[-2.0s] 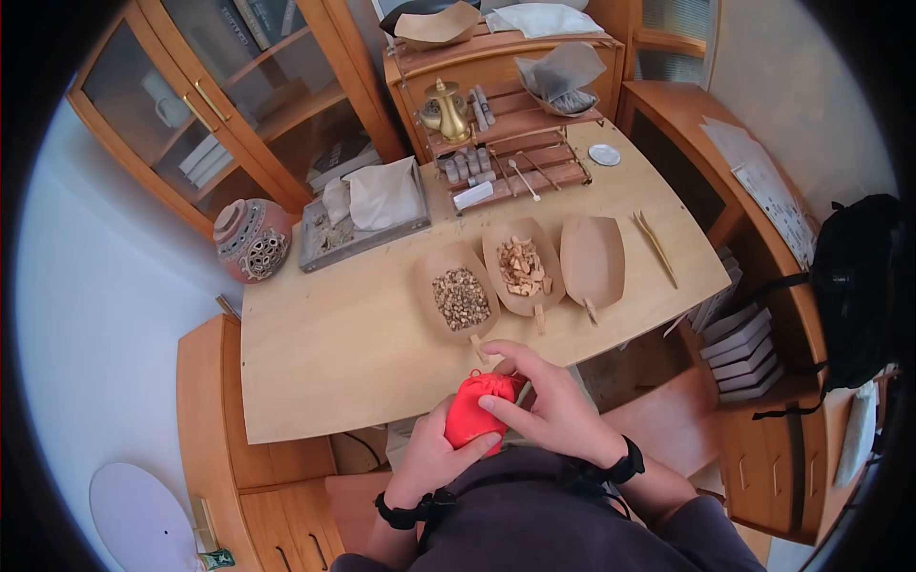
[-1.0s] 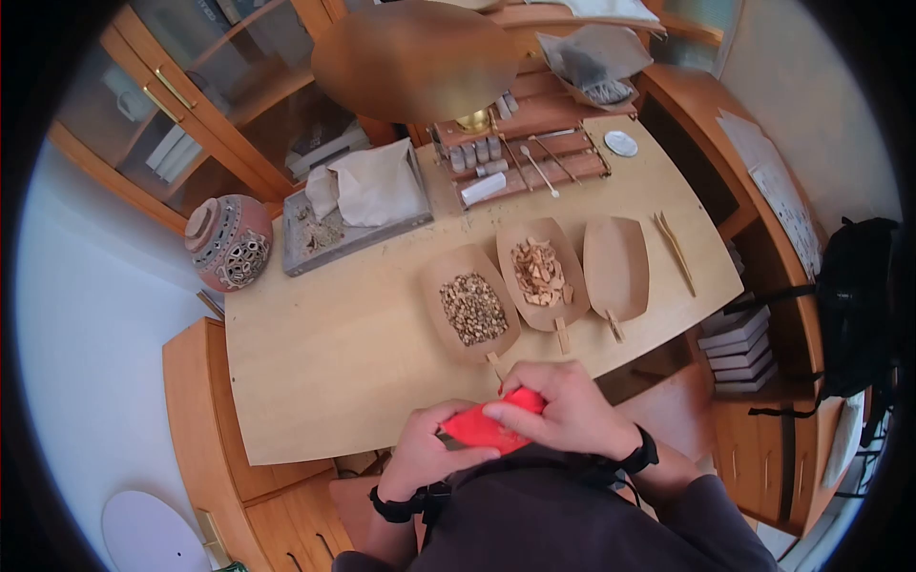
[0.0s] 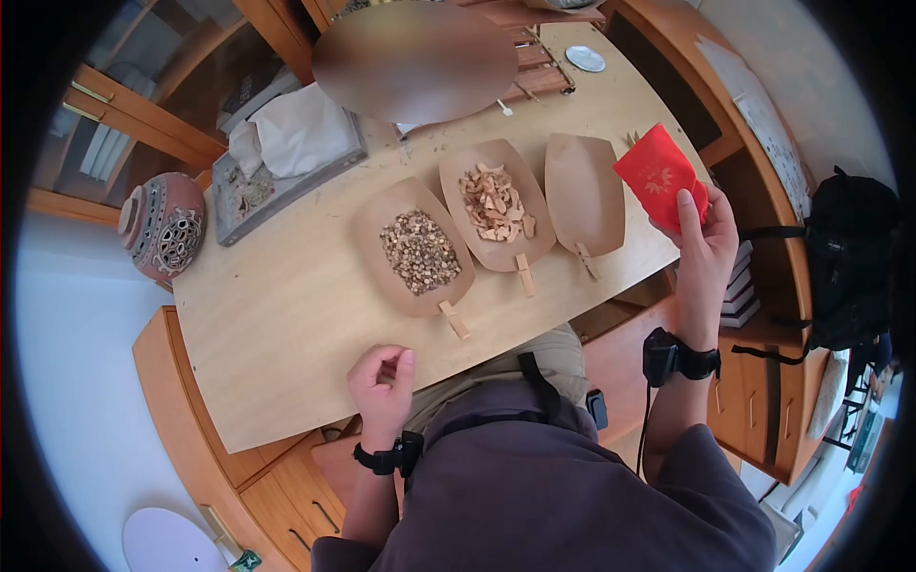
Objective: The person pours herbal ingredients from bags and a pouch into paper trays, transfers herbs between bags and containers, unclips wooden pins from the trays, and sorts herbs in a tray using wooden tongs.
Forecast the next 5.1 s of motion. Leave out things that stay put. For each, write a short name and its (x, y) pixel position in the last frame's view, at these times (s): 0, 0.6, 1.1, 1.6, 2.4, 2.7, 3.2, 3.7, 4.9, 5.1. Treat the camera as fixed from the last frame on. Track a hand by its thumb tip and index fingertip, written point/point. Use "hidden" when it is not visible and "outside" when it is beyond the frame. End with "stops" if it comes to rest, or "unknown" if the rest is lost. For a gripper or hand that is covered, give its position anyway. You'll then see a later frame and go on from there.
red drawstring pouch: (661, 179) (578, 197) (582, 202) (582, 202) (582, 202) (582, 202) (582, 202) (595, 131) (533, 68) (533, 68)
brown paper tray with wooden clip: (584, 194) (584, 194) (584, 194) (584, 194) (584, 194) (584, 194) (583, 189) (591, 119) (529, 64) (529, 64)
right hand: (687, 191)/(683, 181) (589, 232)/(590, 214) (645, 213)/(639, 219) (636, 213)/(633, 222) (635, 213)/(632, 224) (635, 212)/(631, 225) (627, 216)/(624, 218) (647, 137)/(635, 140) (609, 208)/(602, 229) (603, 210)/(597, 233)

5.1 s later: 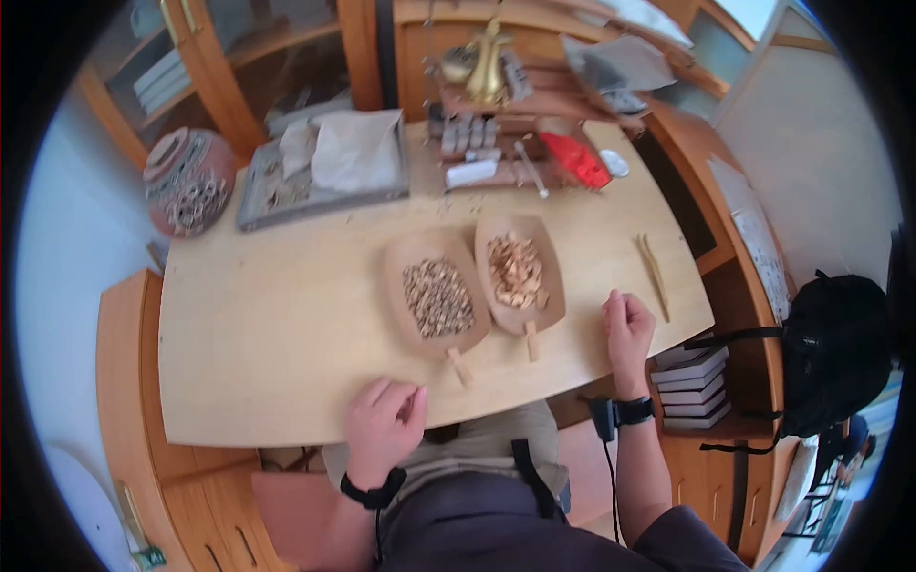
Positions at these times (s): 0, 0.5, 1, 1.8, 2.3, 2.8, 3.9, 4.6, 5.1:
translucent white filter bag: (637, 17) (637, 17) (637, 17) (736, 50) (435, 370) (401, 415) (395, 425) (392, 450) (379, 414)
left hand: (419, 389)/(412, 399) (422, 390)/(415, 401) (420, 391)/(414, 401) (420, 393)/(414, 402) (352, 394)/(340, 370) (343, 422)/(339, 417) (336, 431)/(341, 420) (344, 440)/(349, 430) (339, 435)/(309, 402)
right hand: (611, 294)/(601, 315) (612, 290)/(602, 310) (705, 49)/(708, 80) (778, 107)/(768, 112) (504, 405)/(516, 398) (462, 431)/(471, 404) (449, 421)/(438, 410) (435, 448)/(419, 434) (442, 430)/(436, 419)

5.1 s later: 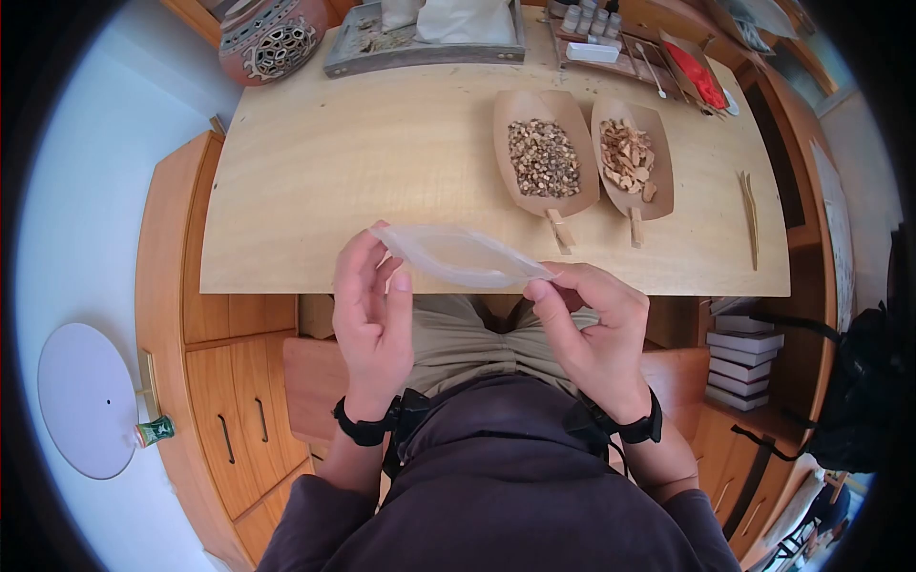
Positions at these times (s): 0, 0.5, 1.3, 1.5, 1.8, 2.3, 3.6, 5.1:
brown paper tray with wooden clip: (631, 157) (631, 157) (631, 157) (631, 157) (632, 164) (671, 205) (679, 209) (673, 198)
tan dried herb slices: (627, 157) (627, 157) (627, 157) (628, 157) (629, 162) (665, 203) (672, 210) (669, 201)
translucent white filter bag: (462, 256) (445, 261) (434, 219) (438, 221) (432, 220) (428, 217) (424, 213) (444, 212)
left hand: (406, 278)/(379, 231) (496, 312)/(381, 209) (488, 252)/(396, 165) (489, 256)/(404, 165) (488, 256)/(403, 167) (487, 256)/(403, 166) (480, 259)/(401, 171) (483, 261)/(417, 169)
right hand: (537, 286)/(534, 271) (502, 315)/(498, 297) (673, 223)/(680, 213) (672, 211)/(679, 207) (681, 213)/(681, 207) (705, 250)/(725, 238) (687, 278)/(710, 260) (733, 269)/(746, 298)

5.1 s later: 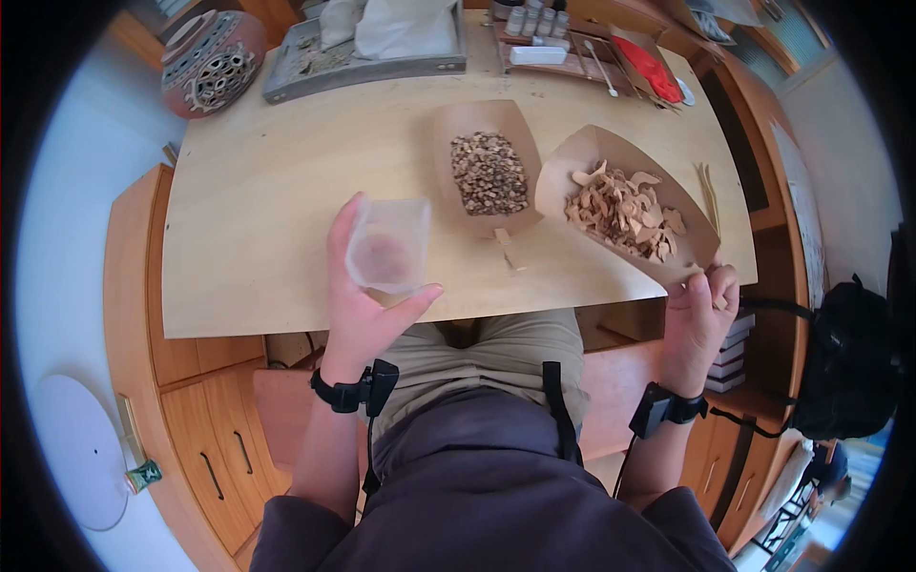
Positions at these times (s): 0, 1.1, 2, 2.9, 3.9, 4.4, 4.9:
brown paper tray with wooden clip: (627, 207) (530, 236) (518, 254) (494, 229) (536, 214) (549, 268) (525, 317)
tan dried herb slices: (623, 210) (515, 243) (502, 255) (449, 242) (427, 251) (419, 281) (397, 300)
translucent white filter bag: (388, 245) (398, 252) (402, 257) (390, 257) (407, 258) (416, 268) (421, 273)
left hand: (432, 290)/(357, 202) (438, 305)/(383, 199) (435, 307)/(382, 202) (428, 308)/(373, 201) (452, 312)/(394, 185) (463, 319)/(414, 206) (464, 322)/(416, 216)
right hand: (695, 273)/(710, 299) (628, 321)/(676, 199) (534, 307)/(580, 200) (492, 295)/(526, 138) (499, 322)/(513, 134) (514, 374)/(542, 144) (496, 393)/(505, 217)

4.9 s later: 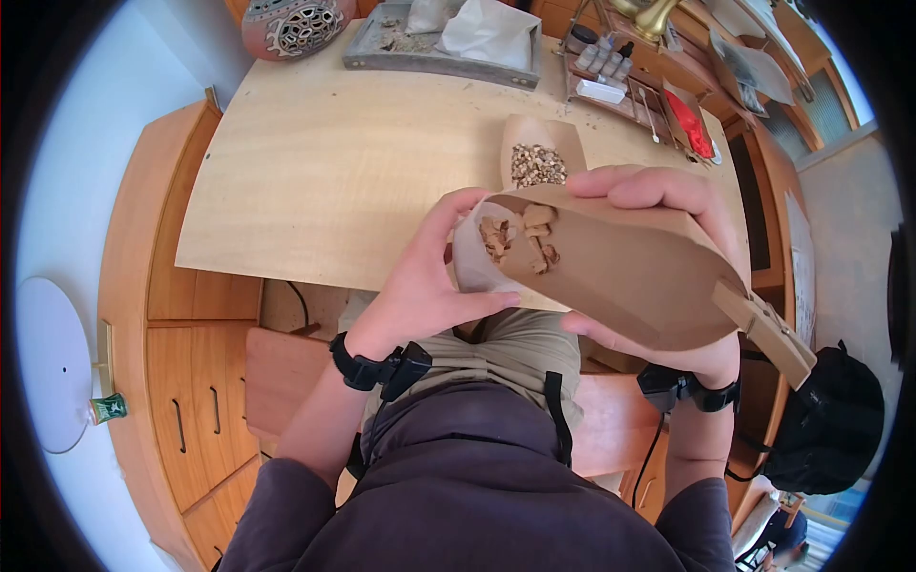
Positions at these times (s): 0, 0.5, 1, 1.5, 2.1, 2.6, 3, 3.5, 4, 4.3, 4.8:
brown paper tray with wooden clip: (618, 269) (625, 257) (678, 225) (626, 175) stops
tan dried herb slices: (515, 239) (487, 240) (475, 236) hidden hidden (558, 317) hidden hidden hidden hidden hidden
translucent white filter bag: (484, 247) (475, 241) (482, 245) (445, 222) (559, 316) (547, 310) (662, 238) (794, 89) (725, 39) hidden hidden
left hand: (514, 298)/(490, 197) (507, 292)/(482, 195) (491, 287)/(466, 199) (443, 251)/(466, 195) (544, 371)/(535, 242) (533, 352)/(544, 300) (485, 262)/(488, 214) (445, 226)/(448, 223) stops
right hand: (568, 342)/(625, 190) (576, 346)/(649, 158) (670, 227)/(690, 221) (627, 272)/(673, 240) (577, 360)/(580, 329) (563, 348)/(561, 318) (657, 288)/(650, 272) (775, 100)/(766, 105) (723, 47)/(720, 53) (733, 70)/(733, 70) (804, 60)/(809, 75)

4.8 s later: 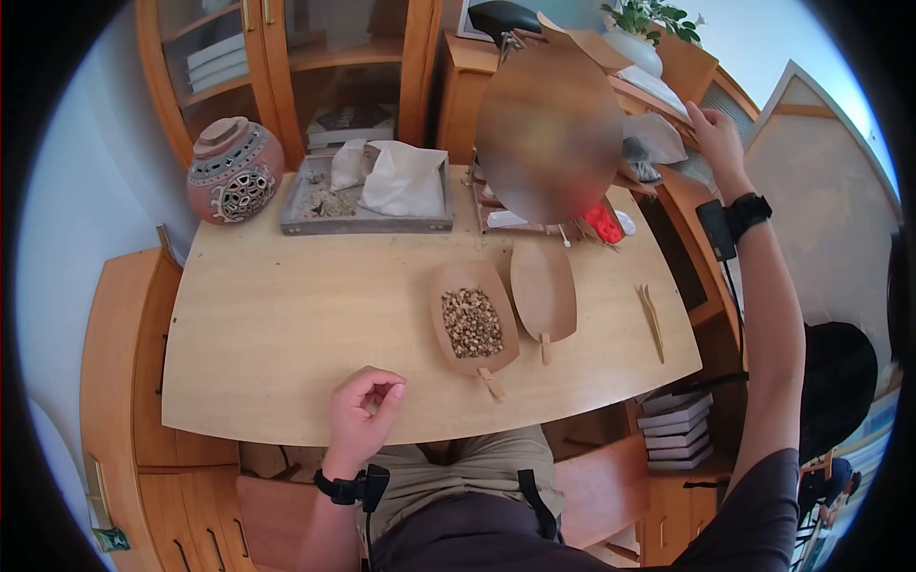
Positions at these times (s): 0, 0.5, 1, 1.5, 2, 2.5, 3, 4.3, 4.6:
translucent white filter bag: (654, 89) (669, 73) (692, 270) (477, 413) (473, 395) (475, 392) (435, 421) (430, 410) (435, 412)
left hand: (400, 387)/(401, 386) (397, 386)/(398, 386) (399, 388)/(399, 382) (417, 402)/(416, 383) (420, 430)/(419, 418) (455, 465)/(467, 453) (466, 480)/(412, 384) (399, 436)/(399, 384) (420, 440)/(410, 380)
right hand: (687, 104)/(696, 114) (692, 101)/(692, 114) (692, 325)/(692, 323) (527, 446)/(536, 435) (528, 423)/(524, 419) (509, 410)/(490, 415) (462, 450)/(457, 448) (481, 420)/(467, 373) (479, 419)/(458, 384)

